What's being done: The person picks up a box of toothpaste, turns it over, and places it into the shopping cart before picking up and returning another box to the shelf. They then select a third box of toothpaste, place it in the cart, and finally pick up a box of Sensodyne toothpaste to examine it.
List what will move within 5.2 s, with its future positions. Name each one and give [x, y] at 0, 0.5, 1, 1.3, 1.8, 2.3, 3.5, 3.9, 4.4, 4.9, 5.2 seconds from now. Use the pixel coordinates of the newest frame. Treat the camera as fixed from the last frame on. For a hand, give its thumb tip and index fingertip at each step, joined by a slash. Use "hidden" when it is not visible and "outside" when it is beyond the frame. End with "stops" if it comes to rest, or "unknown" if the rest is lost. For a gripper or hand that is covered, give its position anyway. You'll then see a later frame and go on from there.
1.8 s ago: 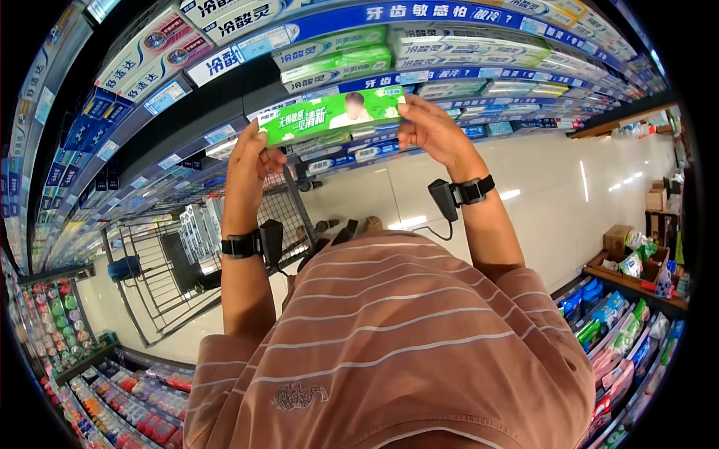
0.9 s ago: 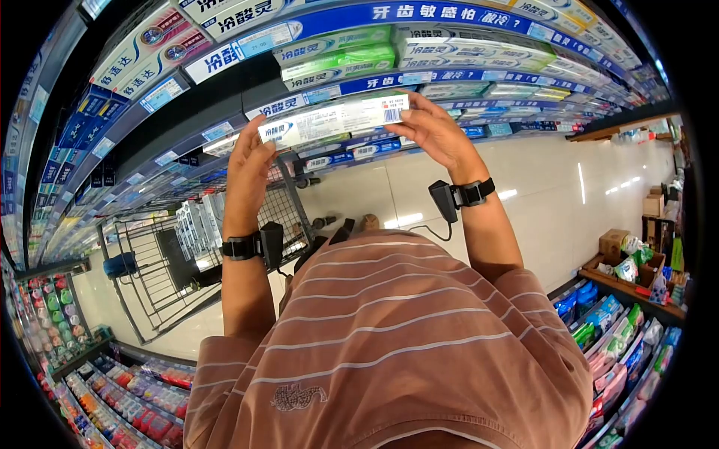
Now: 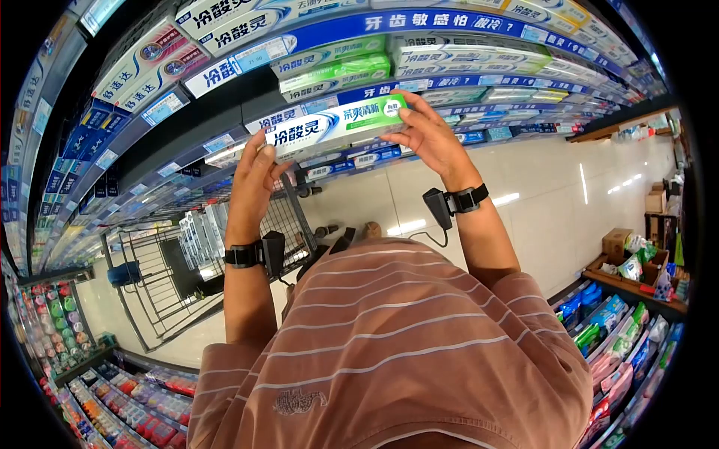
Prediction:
green and white toothpaste box: [335, 122] [338, 114] [334, 73] [332, 66] stops
left hand: [266, 147]/[269, 130] [281, 134]/[276, 117] [281, 94]/[269, 76] [283, 92]/[269, 77] [292, 82]/[282, 81] [274, 80]/[261, 67] [270, 67]/[276, 64] [283, 77]/[273, 60] [223, 155]/[240, 142] [225, 237]/[233, 241] [214, 248]/[218, 255]
right hand: [404, 110]/[393, 94] [403, 98]/[396, 85] [386, 73]/[386, 57] [378, 78]/[384, 60] [379, 78]/[393, 61] [388, 89]/[397, 71] [385, 87]/[391, 68] [383, 88]/[390, 73] [354, 144]/[348, 137] [304, 184]/[302, 183] [265, 211]/[266, 210]

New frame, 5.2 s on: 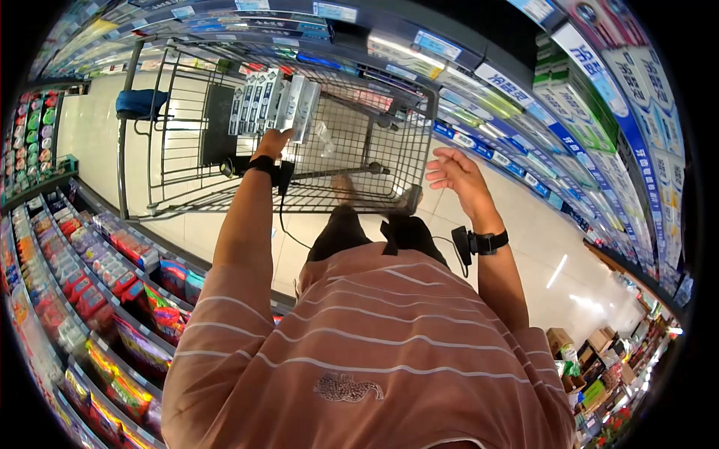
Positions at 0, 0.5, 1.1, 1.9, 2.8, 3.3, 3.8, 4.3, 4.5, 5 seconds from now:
white and blue Sensodyne toothpaste box: [293, 103] [293, 103] [293, 106] [292, 108] [293, 104] [294, 109] [298, 112] [360, 62] [361, 66] [339, 104]
left hand: [294, 131]/[285, 139] [297, 143]/[291, 138] [294, 142]/[288, 142] [292, 143]/[290, 143] [290, 129]/[277, 136] [273, 129]/[278, 136] [248, 147]/[259, 146] [304, 129]/[326, 125] [312, 119]/[337, 120] [281, 52]/[311, 66]
right hand: [444, 158]/[434, 153] [399, 155]/[394, 152] [389, 145]/[385, 141] [394, 157]/[389, 160] [396, 165]/[391, 161] [381, 155]/[375, 154] [372, 118]/[369, 115] [352, 99]/[351, 81] [372, 99]/[363, 87] [363, 123]/[353, 109]

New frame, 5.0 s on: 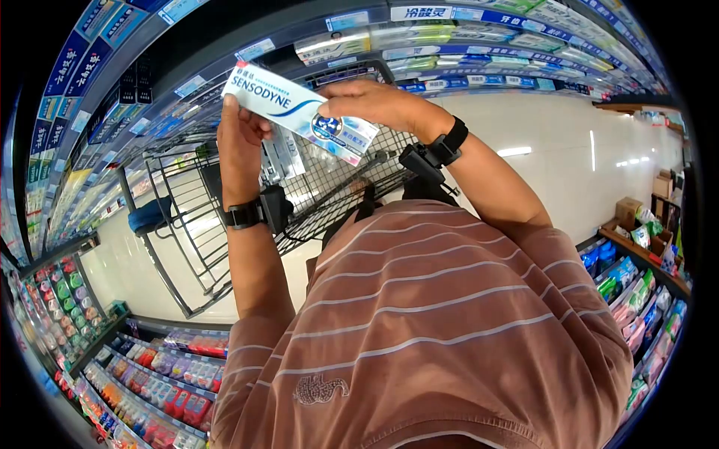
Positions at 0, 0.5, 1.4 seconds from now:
white and blue Sensodyne toothpaste box: [300, 111] [284, 101] [294, 97]
left hand: [228, 100]/[258, 97] [223, 126]/[233, 112] [223, 125]/[232, 106]
right hand: [321, 108]/[311, 107] [367, 68]/[348, 73] [366, 65]/[352, 65]

